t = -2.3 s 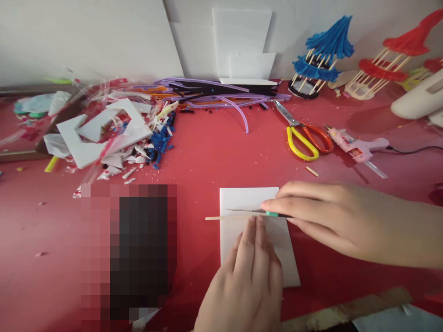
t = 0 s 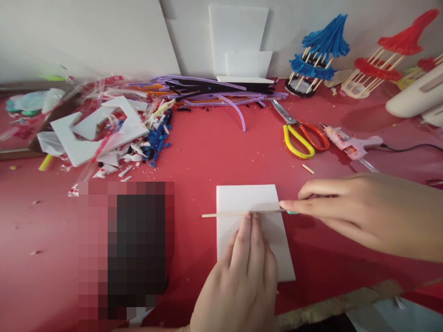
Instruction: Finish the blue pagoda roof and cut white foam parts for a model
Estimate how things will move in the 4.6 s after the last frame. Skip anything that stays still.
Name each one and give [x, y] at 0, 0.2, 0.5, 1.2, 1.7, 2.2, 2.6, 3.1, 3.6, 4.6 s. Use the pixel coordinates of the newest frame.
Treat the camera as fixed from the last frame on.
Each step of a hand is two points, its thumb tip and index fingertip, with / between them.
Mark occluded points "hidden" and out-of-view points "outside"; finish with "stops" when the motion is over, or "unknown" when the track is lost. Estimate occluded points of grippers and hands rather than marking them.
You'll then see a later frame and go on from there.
green and black utility knife: hidden hidden hidden [351, 193] [306, 227] [335, 203] [338, 167] [339, 166] [330, 171] [316, 196]
long wooden stick: [253, 212] [253, 212] [253, 212] [254, 212] [253, 212] [267, 180] [271, 123] [283, 124] [278, 131] [262, 177]
white rectangular foam sheet: [253, 231] [254, 232] [253, 231] [254, 232] [253, 232] [248, 231] [245, 223] [248, 182] [250, 183] [253, 202]
left hand: [269, 270]/[265, 237] [270, 270]/[265, 236] [270, 269]/[265, 238] [270, 269]/[266, 238] [269, 268]/[262, 247] [272, 287]/[259, 229] [226, 257]/[240, 192] [234, 233]/[221, 202] [236, 238]/[236, 198] [212, 233]/[222, 206]

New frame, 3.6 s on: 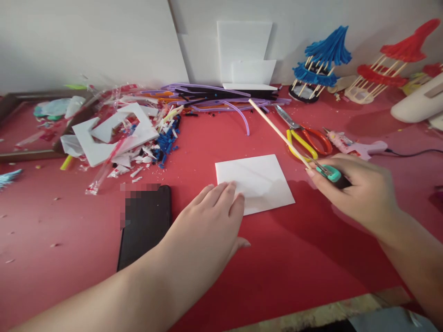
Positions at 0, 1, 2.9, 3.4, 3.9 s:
green and black utility knife: [332, 174] [319, 199] [309, 228] [309, 233] [309, 232]
long wooden stick: [281, 135] [265, 179] [253, 212] [251, 218] [252, 216]
white rectangular foam sheet: [254, 185] [256, 204] [254, 215] stops
left hand: [240, 238]/[240, 199] [216, 233]/[227, 207] [207, 249]/[228, 231] [234, 260]/[243, 234] [250, 271]/[253, 237]
right hand: [316, 172]/[313, 170] [312, 196]/[300, 193] [318, 218]/[293, 219] [317, 224]/[297, 227] [322, 221]/[295, 224]

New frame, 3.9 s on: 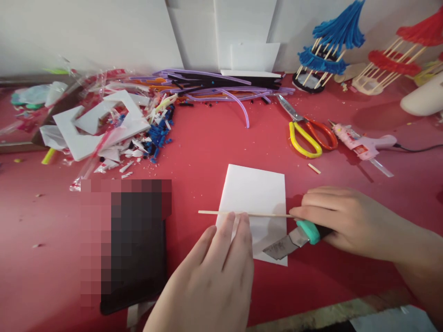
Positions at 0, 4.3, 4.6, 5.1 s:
green and black utility knife: [310, 231] [314, 232] [310, 205] [296, 218]
left hand: [247, 273]/[251, 237] [252, 286]/[251, 234] stops
right hand: [323, 220]/[296, 223] [323, 225]/[293, 217] [323, 216]/[300, 199] [322, 224]/[287, 212]

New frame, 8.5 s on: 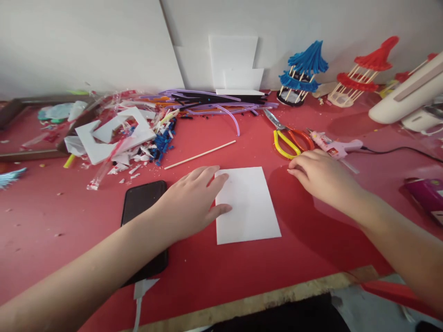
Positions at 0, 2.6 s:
white rectangular foam sheet: [246, 204] [250, 217]
left hand: [226, 204]/[227, 178] [256, 260]/[257, 238]
right hand: [293, 169]/[292, 173] [260, 216]/[254, 223]

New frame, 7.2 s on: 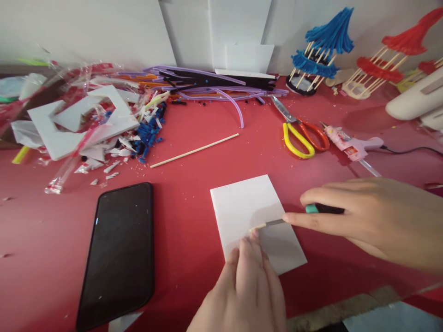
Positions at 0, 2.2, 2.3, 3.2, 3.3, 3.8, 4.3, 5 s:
green and black utility knife: [316, 208] [315, 264] [312, 262] [304, 259] [304, 259] [304, 261] [327, 248] [314, 238]
white rectangular foam sheet: [255, 227] hidden hidden [254, 226] [254, 226] [255, 227] [255, 227] [260, 239]
short wooden stick piece: [258, 227] hidden hidden [259, 225] [259, 225] [259, 226] [259, 225] [267, 216]
right hand: [334, 212]/[285, 216] [312, 255]/[277, 212] [306, 254]/[277, 219] [297, 255]/[286, 247] [297, 255]/[287, 249] [293, 256]/[288, 253] [308, 217]/[292, 197] [293, 222]/[282, 227]

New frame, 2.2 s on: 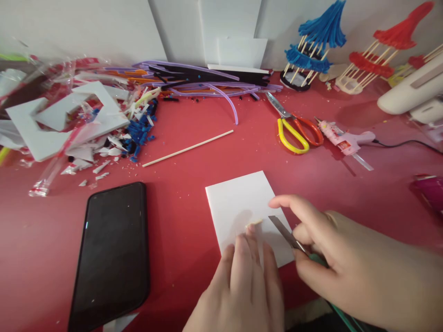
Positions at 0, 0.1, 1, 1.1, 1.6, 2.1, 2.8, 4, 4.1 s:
green and black utility knife: [310, 257] [307, 256] [299, 253] [299, 253] [299, 255] [321, 242] [309, 233] [302, 218] [300, 220]
white rectangular foam sheet: hidden hidden [250, 223] [250, 223] [251, 223] [251, 224] [255, 236] [248, 238] [247, 237]
short wooden stick piece: hidden hidden [255, 222] [255, 222] [255, 223] [254, 222] [262, 213] [265, 223] [264, 222]
right hand: [307, 249]/[272, 208] [301, 248]/[272, 215] [293, 250]/[282, 243] [293, 250]/[282, 244] [289, 251]/[283, 248] [302, 212]/[287, 192] [288, 217]/[277, 223] [284, 217]/[281, 229] [281, 218]/[280, 229]

